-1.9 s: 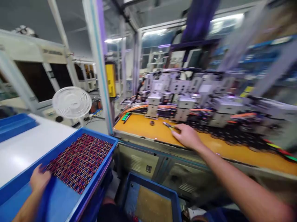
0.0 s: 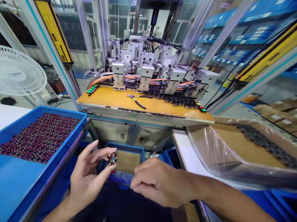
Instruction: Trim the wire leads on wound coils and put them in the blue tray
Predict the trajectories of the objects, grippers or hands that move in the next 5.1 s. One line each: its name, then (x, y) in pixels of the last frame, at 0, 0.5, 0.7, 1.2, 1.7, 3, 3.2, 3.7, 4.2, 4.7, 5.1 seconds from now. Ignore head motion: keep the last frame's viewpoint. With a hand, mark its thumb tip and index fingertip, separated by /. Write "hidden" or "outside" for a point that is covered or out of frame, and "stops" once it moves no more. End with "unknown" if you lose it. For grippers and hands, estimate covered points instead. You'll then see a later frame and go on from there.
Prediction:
wound copper coil with wire leads: (112, 158) (117, 165) (117, 165) (119, 170) (120, 174) (125, 182) (125, 183) (124, 185) (121, 184) (118, 188) (121, 191)
left hand: (112, 165)/(98, 143) (114, 171)/(106, 149) (112, 172)/(105, 148) (118, 178)/(117, 164) (119, 179)/(119, 168) (123, 190)/(127, 172) (123, 189)/(127, 175) (121, 190)/(125, 176) (120, 190)/(125, 172) (116, 200)/(124, 182) (114, 200)/(125, 180)
right hand: (135, 183)/(135, 194) (122, 168)/(127, 171) (125, 169)/(129, 170) (126, 171)/(130, 177) (124, 171)/(130, 176) (126, 166)/(132, 172) (129, 172)/(135, 177) (130, 173)/(132, 184) (130, 178)/(132, 187) (135, 189)/(134, 183) (128, 196)/(127, 188)

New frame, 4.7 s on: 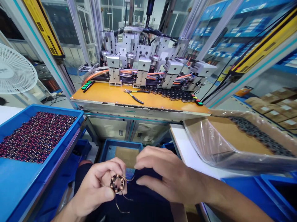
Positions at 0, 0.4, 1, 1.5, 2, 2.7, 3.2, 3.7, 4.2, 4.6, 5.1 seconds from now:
wound copper coil with wire leads: (117, 183) (120, 186) (124, 175) (125, 169) (128, 176) (129, 166) (130, 171) (129, 161) (132, 172) (130, 160) (130, 156)
left hand: (115, 196)/(122, 177) (113, 196)/(123, 176) (122, 187)/(125, 166) (122, 177)/(123, 167) (113, 198)/(115, 174) (128, 174)/(127, 163) (112, 180)/(115, 164) (127, 171)/(127, 161) (127, 164)/(137, 171) (115, 166)/(118, 154) (131, 167)/(127, 157)
right hand: (134, 184)/(133, 178) (127, 191)/(126, 183) (134, 176)/(130, 178) (136, 168)/(132, 174) (139, 175)/(135, 179) (139, 165)/(137, 172) (139, 168)/(136, 172) (141, 163)/(138, 167) (142, 165)/(139, 169) (141, 156)/(140, 162) (142, 152)/(142, 161)

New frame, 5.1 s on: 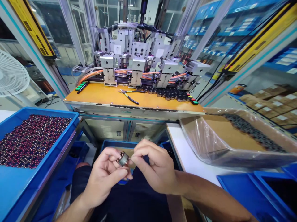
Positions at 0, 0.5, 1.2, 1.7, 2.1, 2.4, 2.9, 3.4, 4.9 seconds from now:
wound copper coil with wire leads: (123, 159) (121, 158) (130, 149) (125, 156) (125, 158) (121, 161) (112, 157) (95, 155) (101, 155)
wire cutters with black and yellow-green handles: (129, 96) (129, 96) (129, 96) (129, 96) (129, 96) (129, 96) (129, 96) (128, 95) (126, 173)
left hand: (124, 171)/(120, 161) (122, 165)/(117, 156) (121, 164)/(108, 148) (125, 163)/(128, 152) (120, 165)/(127, 156) (119, 167)/(121, 160) (111, 166)/(117, 164) (95, 163)/(98, 160) (101, 164)/(104, 159)
right hand: (135, 156)/(134, 165) (128, 160)/(132, 168) (130, 153)/(131, 148) (132, 164)/(129, 157) (127, 163)/(125, 164) (127, 157)/(131, 168) (130, 129)/(130, 133) (125, 101)/(128, 96) (133, 194)/(113, 172)

